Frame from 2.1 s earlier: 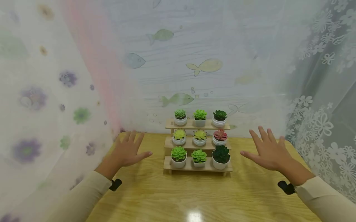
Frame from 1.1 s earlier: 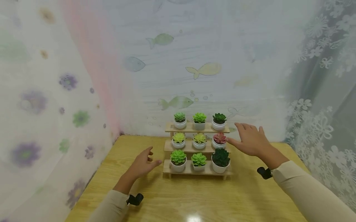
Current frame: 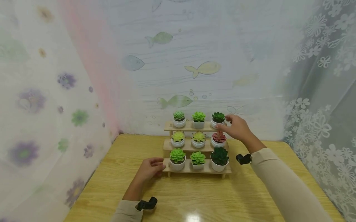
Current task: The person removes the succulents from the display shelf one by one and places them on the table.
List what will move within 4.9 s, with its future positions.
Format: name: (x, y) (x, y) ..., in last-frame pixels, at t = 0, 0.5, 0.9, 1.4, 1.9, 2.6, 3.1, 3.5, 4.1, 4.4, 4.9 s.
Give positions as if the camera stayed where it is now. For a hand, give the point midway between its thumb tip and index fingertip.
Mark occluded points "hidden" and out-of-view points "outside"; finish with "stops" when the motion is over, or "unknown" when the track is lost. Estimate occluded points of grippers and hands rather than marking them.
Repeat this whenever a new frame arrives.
small dark green succulent in round white pot: (218, 120) (218, 119) (216, 120) (216, 122) (216, 128) (208, 146) (194, 160) (177, 176) (170, 184) stops
right hand: (219, 121) (218, 121) (216, 121) (216, 123) (217, 129) (208, 148) (192, 162) (175, 177) (169, 185) stops

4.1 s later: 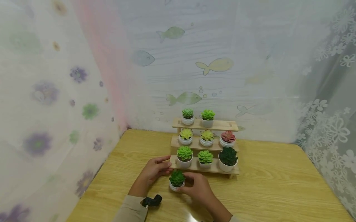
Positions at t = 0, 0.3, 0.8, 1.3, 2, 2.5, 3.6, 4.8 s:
right hand: (176, 182) (175, 183) (174, 183) (174, 181) (175, 180) (175, 179) (187, 155) (204, 121)

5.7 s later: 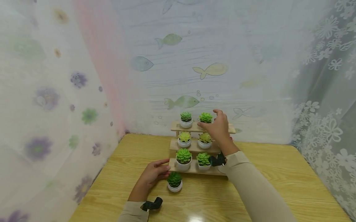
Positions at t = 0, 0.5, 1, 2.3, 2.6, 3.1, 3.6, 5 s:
bright green succulent in square white pot: (206, 120) (206, 120) (206, 120) (208, 119) (208, 119) (207, 123) (201, 127) (197, 152)
right hand: (204, 115) (205, 118) (204, 119) (206, 118) (206, 120) (206, 123) (200, 127) (196, 153)

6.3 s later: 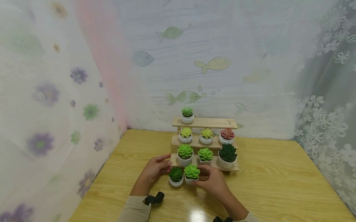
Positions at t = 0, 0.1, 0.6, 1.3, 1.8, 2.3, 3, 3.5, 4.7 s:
right hand: (192, 175) (191, 175) (191, 178) (190, 178) (190, 178) (190, 178) (193, 174) (197, 158) (189, 120)

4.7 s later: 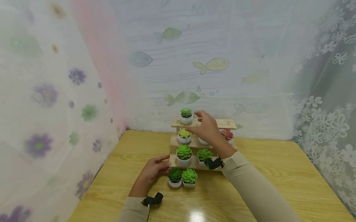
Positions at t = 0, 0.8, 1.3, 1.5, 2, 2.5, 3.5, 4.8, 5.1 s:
pale green succulent in round white pot: (186, 116) (186, 116) (186, 115) (186, 115) (187, 115) (189, 115) (195, 128) (206, 157) (207, 165)
right hand: (188, 120) (187, 112) (184, 113) (183, 113) (185, 113) (186, 113) (192, 127) (203, 156) (204, 164)

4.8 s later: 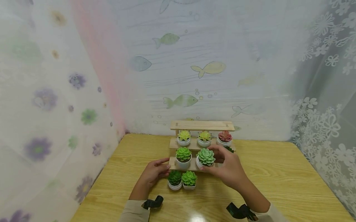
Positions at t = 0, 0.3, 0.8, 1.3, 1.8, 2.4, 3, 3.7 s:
pale green succulent in round white pot: (205, 158) (207, 167) (207, 174) (207, 178) (207, 181) stops
right hand: (202, 158) (203, 166) (204, 174) (204, 177) stops

